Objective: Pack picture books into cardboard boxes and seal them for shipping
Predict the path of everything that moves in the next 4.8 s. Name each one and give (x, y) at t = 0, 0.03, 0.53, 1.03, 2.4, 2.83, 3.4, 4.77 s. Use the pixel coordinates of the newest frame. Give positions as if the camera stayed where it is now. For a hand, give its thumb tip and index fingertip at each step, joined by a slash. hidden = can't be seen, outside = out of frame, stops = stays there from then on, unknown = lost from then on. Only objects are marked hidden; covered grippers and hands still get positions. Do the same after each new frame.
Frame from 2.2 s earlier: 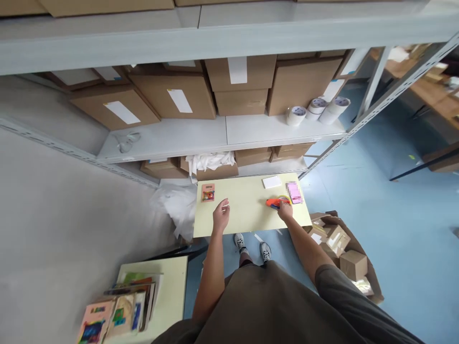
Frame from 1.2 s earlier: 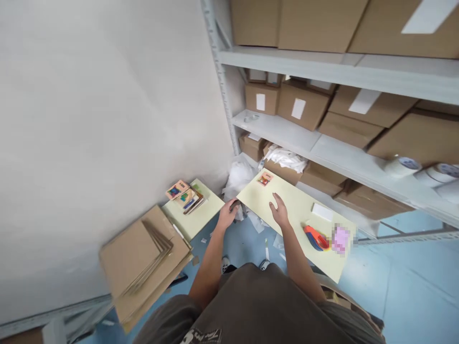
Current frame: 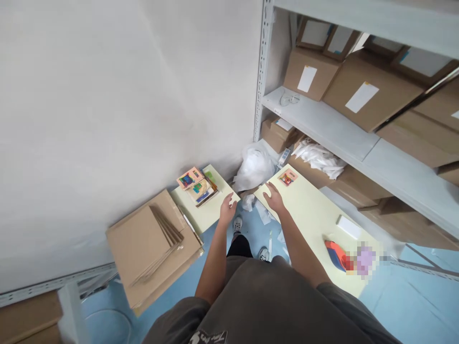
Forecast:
white foam wrapping sheet: hidden hidden hidden (248, 170) (266, 153) (310, 174) (334, 200) (287, 199)
left hand: (237, 200)/(234, 193) (236, 198)/(234, 191) (244, 169)/(242, 166) unknown
right hand: (264, 192)/(264, 183) (263, 190)/(263, 181) (254, 169)/(255, 164) (254, 170)/(255, 165) (271, 158)/(271, 153) (302, 187)/(309, 180) (346, 213)/(336, 206) (308, 219)/(303, 223)

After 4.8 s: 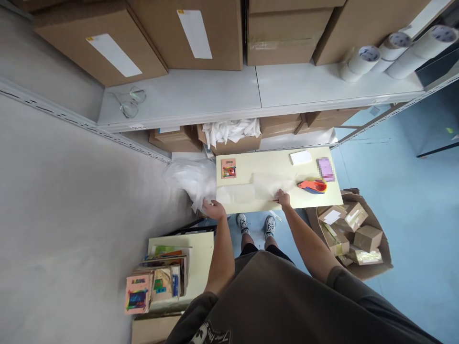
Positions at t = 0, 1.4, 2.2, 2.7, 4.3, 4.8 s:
small pink picture book: (228, 168) (228, 168) (228, 168) (228, 168) (228, 168) (213, 171)
left hand: (228, 193)/(232, 190) (253, 199)/(249, 190) (246, 204)/(247, 193) (249, 206)/(248, 194) unknown
right hand: (277, 186)/(277, 193) (261, 196)/(261, 185) (264, 194)/(267, 185) (263, 195)/(269, 184) (239, 182)/(240, 172) (220, 181)/(218, 172)

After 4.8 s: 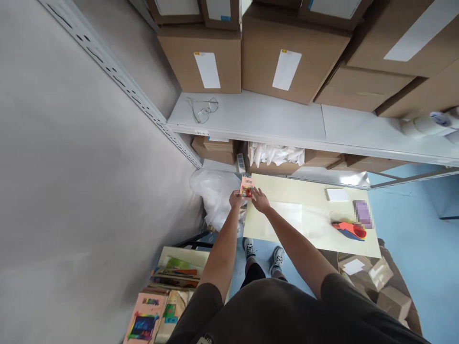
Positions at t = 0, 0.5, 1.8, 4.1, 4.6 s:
small pink picture book: (247, 187) (273, 216) (291, 214) (300, 216) (298, 216)
white foam wrapping sheet: (283, 218) (283, 218) (295, 216) (299, 218) (297, 219)
left hand: (242, 195)/(241, 192) (265, 224)/(265, 220) (294, 231)/(294, 226) unknown
right hand: (252, 199)/(251, 190) (280, 220)/(280, 218) (292, 222)/(290, 219) (310, 229)/(306, 223) (297, 228)/(294, 221)

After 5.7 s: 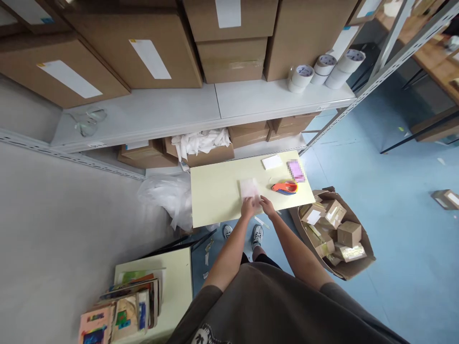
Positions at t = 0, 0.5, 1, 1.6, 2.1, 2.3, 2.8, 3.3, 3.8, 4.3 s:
small pink picture book: (250, 191) (225, 189) (197, 178) (204, 182) stops
white foam wrapping sheet: (250, 193) (225, 191) (197, 180) (204, 182) stops
small brown cardboard box: hidden hidden hidden hidden outside outside outside outside outside (186, 247)
left hand: (253, 204)/(254, 198) (224, 201)/(224, 196) (196, 190)/(198, 187) (192, 206)/(190, 197) (186, 274)/(177, 267) (181, 312)/(169, 306) outside outside outside (191, 308)/(172, 281)
right hand: (258, 200)/(258, 196) (231, 196)/(230, 193) (202, 187)/(203, 184) (208, 198)/(206, 187) (194, 252)/(180, 244) (184, 290)/(167, 285) outside outside outside (237, 240)/(218, 222)

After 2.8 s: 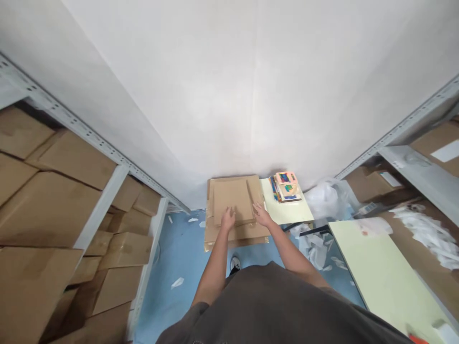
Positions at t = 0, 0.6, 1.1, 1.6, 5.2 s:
small brown cardboard box: (231, 201) (221, 202) (266, 190) (377, 222) (418, 266)
left hand: (235, 213)/(232, 206) (208, 217)/(206, 216) (244, 208)/(243, 199) (335, 225)/(335, 210) (408, 255)/(405, 242)
right hand: (254, 214)/(251, 204) (237, 214)/(237, 203) (285, 211)/(284, 198) (400, 268)/(396, 247) (442, 275)/(436, 281)

